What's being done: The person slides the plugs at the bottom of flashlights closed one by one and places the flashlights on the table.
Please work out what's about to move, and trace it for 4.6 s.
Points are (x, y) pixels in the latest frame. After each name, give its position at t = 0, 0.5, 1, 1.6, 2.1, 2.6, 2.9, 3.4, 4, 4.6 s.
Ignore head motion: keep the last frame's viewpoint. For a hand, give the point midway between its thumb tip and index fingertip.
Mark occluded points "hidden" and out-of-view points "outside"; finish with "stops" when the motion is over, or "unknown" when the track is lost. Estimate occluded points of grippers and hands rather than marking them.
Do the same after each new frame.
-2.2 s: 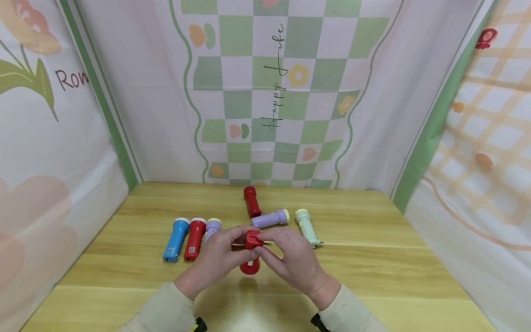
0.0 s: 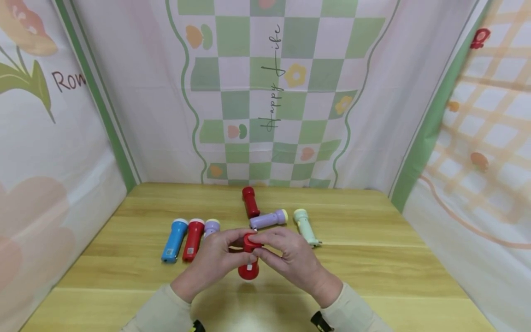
red flashlight with white rim: (250, 256) (250, 256) (250, 255) (250, 252) (250, 250) (250, 250) (250, 248) stops
left hand: (269, 245) (269, 243) (269, 243) (269, 240) (267, 235) (268, 240) (268, 244) (268, 243) (266, 243) (257, 232)
right hand: (262, 246) (262, 246) (261, 245) (263, 237) (263, 235) (263, 239) (264, 241) (263, 241) (262, 244) (260, 247)

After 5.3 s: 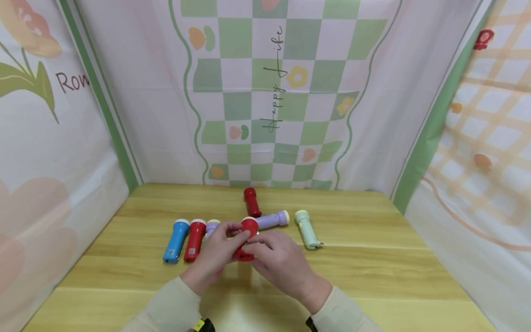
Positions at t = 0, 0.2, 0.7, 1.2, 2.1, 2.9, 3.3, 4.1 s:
red flashlight with white rim: (246, 239) (246, 237) (238, 235) (238, 243) (237, 245) (232, 243) (230, 241) (227, 239)
left hand: (257, 228) (255, 228) (256, 234) (257, 244) (257, 245) (251, 254) (247, 252) (244, 253)
right hand: (256, 252) (257, 252) (266, 252) (267, 251) (267, 252) (268, 250) (269, 247) (276, 248)

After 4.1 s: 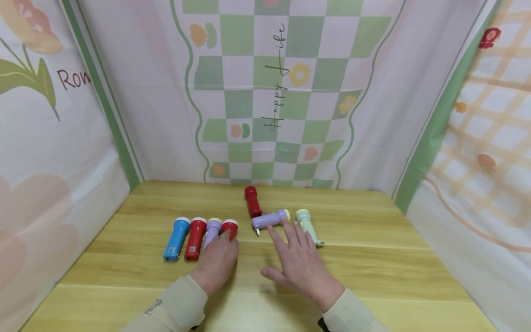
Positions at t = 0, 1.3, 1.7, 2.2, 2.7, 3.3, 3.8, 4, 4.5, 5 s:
left hand: (245, 252) (269, 233) (274, 232) (277, 232) (277, 232) (280, 237) (282, 243) stops

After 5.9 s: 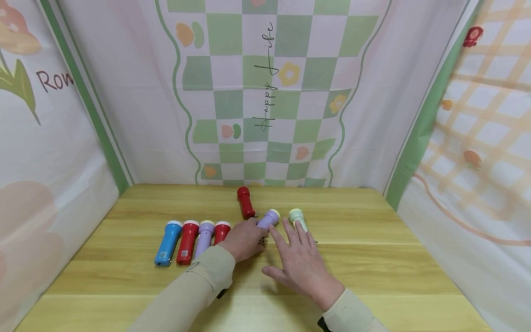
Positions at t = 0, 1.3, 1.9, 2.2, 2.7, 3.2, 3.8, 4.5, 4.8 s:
purple flashlight with yellow rim: (265, 223) (262, 226) (260, 227) (260, 228) (258, 231) (257, 232) (257, 235) (254, 238) (254, 239)
left hand: (275, 244) (274, 235) (274, 237) (275, 237) (274, 237) (272, 236) (274, 234) (268, 232) (267, 232)

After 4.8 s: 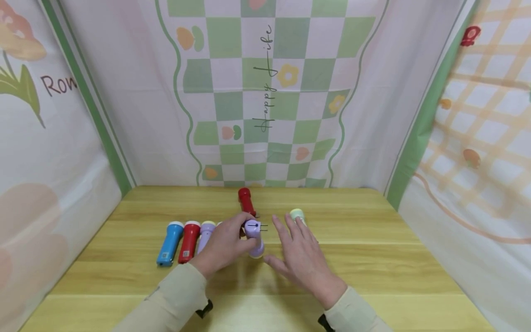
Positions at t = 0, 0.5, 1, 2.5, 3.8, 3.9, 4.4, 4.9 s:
purple flashlight with yellow rim: (255, 239) (254, 242) (253, 244) (254, 249) stops
right hand: (280, 237) (278, 235) (277, 233) (273, 235) (270, 242) stops

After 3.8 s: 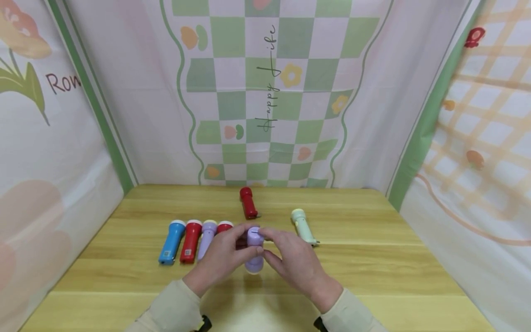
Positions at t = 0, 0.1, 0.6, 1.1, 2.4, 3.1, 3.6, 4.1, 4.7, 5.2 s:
right hand: (272, 242) (272, 242) (272, 242) (272, 243) (269, 244) (268, 245) (268, 245) (266, 249) stops

